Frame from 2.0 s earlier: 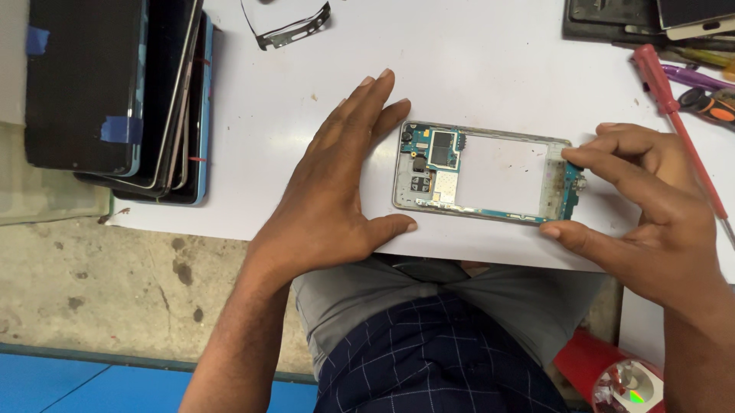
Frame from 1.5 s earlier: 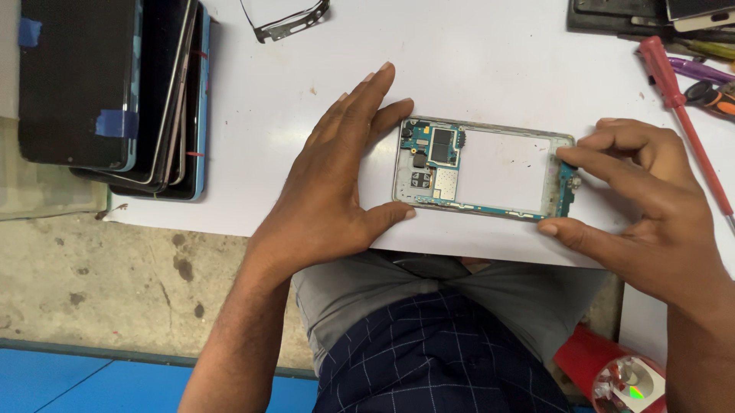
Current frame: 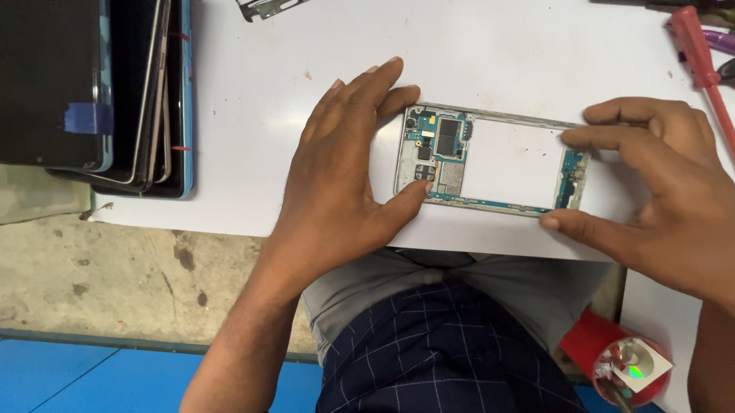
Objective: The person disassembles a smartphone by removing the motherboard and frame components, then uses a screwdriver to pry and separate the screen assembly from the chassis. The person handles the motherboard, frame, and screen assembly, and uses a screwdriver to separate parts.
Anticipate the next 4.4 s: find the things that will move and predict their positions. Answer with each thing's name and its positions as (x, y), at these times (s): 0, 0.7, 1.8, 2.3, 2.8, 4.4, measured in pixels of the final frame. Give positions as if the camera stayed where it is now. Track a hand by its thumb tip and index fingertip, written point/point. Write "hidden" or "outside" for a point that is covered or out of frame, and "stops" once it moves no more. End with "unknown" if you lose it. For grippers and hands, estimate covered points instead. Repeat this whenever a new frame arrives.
left hand: (421, 184)/(393, 64) (434, 214)/(437, 127) (427, 223)/(431, 117) (430, 206)/(396, 75) (426, 197)/(390, 68) (421, 194)/(390, 63)
right hand: (548, 228)/(574, 141) (549, 236)/(574, 179) (547, 241)/(567, 186) (676, 88)/(734, 41) outside outside

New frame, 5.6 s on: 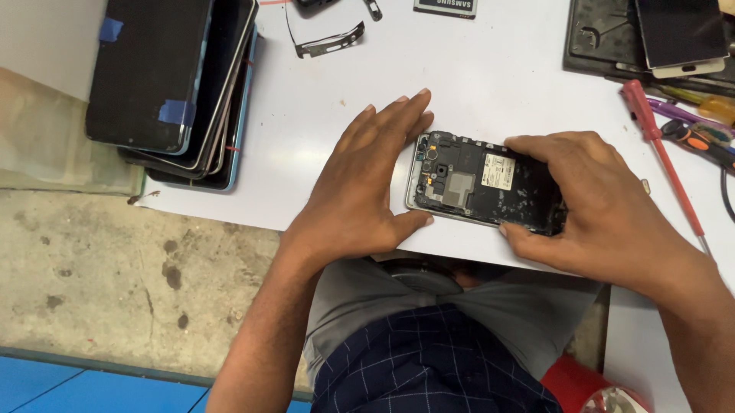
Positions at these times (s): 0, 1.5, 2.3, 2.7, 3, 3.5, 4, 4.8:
black and grey screen chassis plate: (491, 184) (540, 107) (488, 182) (493, 182) (521, 178) (553, 182) (501, 161) (630, 70)
left hand: (427, 221)/(423, 92) (425, 221)/(416, 87) (427, 221)/(417, 87) (427, 221)/(416, 88) (428, 218)/(414, 84) (459, 194)/(457, 143) (441, 152)/(446, 153) (419, 176)/(397, 122)
right hand: (507, 236)/(515, 147) (550, 177)/(584, 79) (508, 236)/(513, 147) (512, 236)/(518, 146) (545, 236)/(553, 146) (645, 190)/(529, 172) (545, 211)/(575, 148) (678, 118)/(617, 96)

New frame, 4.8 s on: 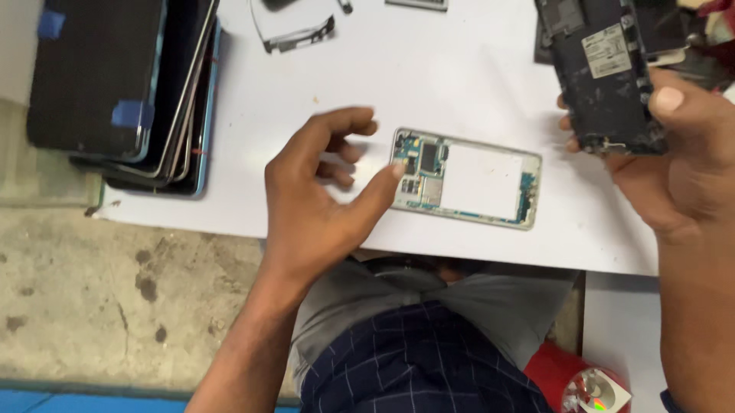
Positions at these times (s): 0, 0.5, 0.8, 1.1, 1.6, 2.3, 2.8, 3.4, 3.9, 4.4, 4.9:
black and grey screen chassis plate: (602, 60) (458, 65) (447, 56) (556, 21) (515, 18) (449, 49) (452, 52) (452, 52) (452, 52) (452, 52) (438, 64)
left hand: (398, 174)/(373, 118) (392, 202)/(379, 119) (396, 205)/(385, 118) (398, 205)/(384, 116) (398, 204)/(382, 115) (400, 203)/(383, 117) (399, 202)/(385, 116) (401, 202)/(386, 118) (400, 203)/(386, 121) (447, 136)/(455, 64) (473, 114)/(505, 29)
right hand: (648, 107)/(588, 86) (489, 108)/(504, 37) (482, 101)/(490, 29) (634, 46)/(547, 32) (576, 27)/(520, 44) (471, 104)/(491, 45) (709, 93)/(729, 76) (621, 189)/(633, 177) (631, 184)/(633, 194) (628, 179)/(630, 182) (603, 180)/(612, 165)

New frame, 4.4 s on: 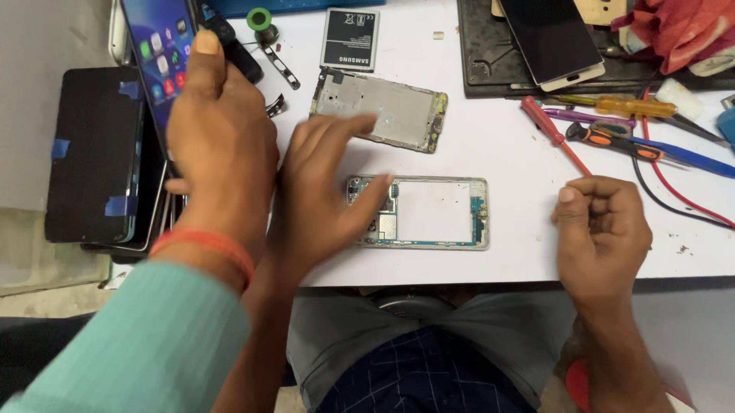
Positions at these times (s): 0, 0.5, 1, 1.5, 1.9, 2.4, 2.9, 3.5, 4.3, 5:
black and grey screen chassis plate: (379, 110) (379, 116) (410, 106) (499, 248) (472, 298) (473, 312) (469, 320) (471, 327) (478, 322) (473, 325)
left hand: (381, 181)/(369, 123) (418, 152)/(427, 79) (469, 104)/(493, 82) (542, 198)/(530, 161) (520, 248)/(512, 219) (511, 259)/(504, 236) (504, 266)/(495, 239) (495, 271)/(486, 245) (489, 268)/(477, 239) (480, 267)/(490, 264)
right hand: (567, 191)/(572, 192) (547, 194)/(551, 179) (541, 196)/(554, 176) (625, 203)/(583, 179) (548, 238)/(535, 242) (535, 244)/(534, 265) (539, 258)/(536, 238) (522, 258)/(527, 240) (516, 273)/(524, 254) (497, 276)/(499, 264)

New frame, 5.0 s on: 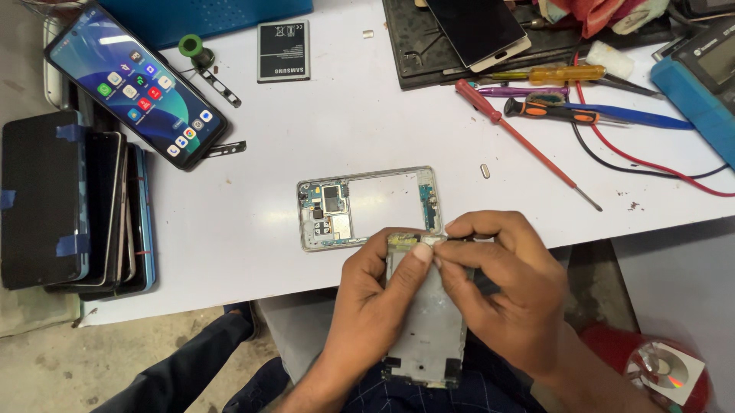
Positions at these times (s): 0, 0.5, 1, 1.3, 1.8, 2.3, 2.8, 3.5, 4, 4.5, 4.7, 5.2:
silver phone frame with teal motherboard: (371, 209) (371, 209) (371, 209) (361, 189) (349, 122) stops
black and grey screen chassis plate: (426, 310) (420, 319) (252, 296) (243, 311) (302, 257) (306, 246) stops
long red screwdriver: (525, 143) (525, 143) (525, 143) (525, 143) (525, 143) (539, 136) (483, 305) (452, 307) (434, 311) (447, 311) stops
left hand: (424, 252)/(438, 248) (408, 251)/(424, 253) (213, 241)/(231, 233) (221, 263)/(238, 243) (331, 223)/(322, 207) (351, 220)/(342, 192) (349, 226)/(348, 214) (370, 256)/(347, 213) stops
right hand: (441, 259)/(440, 247) (433, 264)/(439, 233) (436, 239)/(449, 164) (387, 224)/(389, 145) (468, 146)/(485, 108) (560, 155)/(567, 149) (447, 254)/(447, 239) (406, 267)/(399, 250) (398, 265)/(390, 251) (405, 268)/(397, 253) (403, 263)/(395, 248) (398, 261)/(394, 248)

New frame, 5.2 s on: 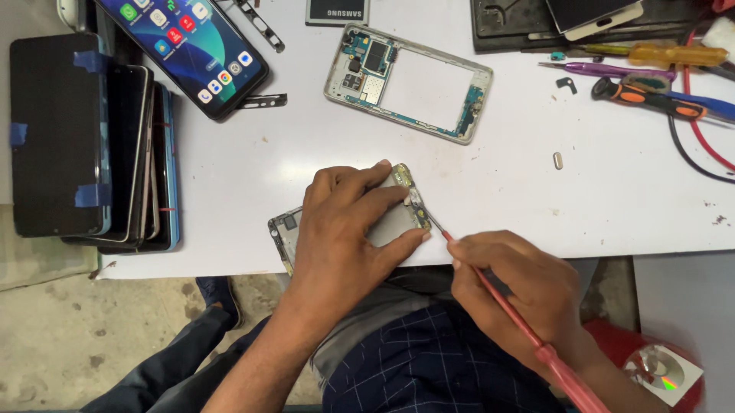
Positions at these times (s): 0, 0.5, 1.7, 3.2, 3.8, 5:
black and grey screen chassis plate: (350, 221) (350, 222) (390, 257) (77, 293) (384, 223) (376, 211)
long red screwdriver: (517, 319) (523, 314) (627, 289) (643, 244) (687, 273) (531, 304)
left hand: (419, 237)/(401, 189) (418, 238)/(400, 189) (367, 264)/(372, 257) (103, 328)/(33, 330) (374, 226)/(356, 193) (440, 236)/(435, 186)
right hand: (453, 253)/(452, 239) (457, 252)/(454, 237) (553, 219)/(550, 206) (610, 213)/(613, 220) (620, 209)/(627, 196) (478, 238)/(486, 230)

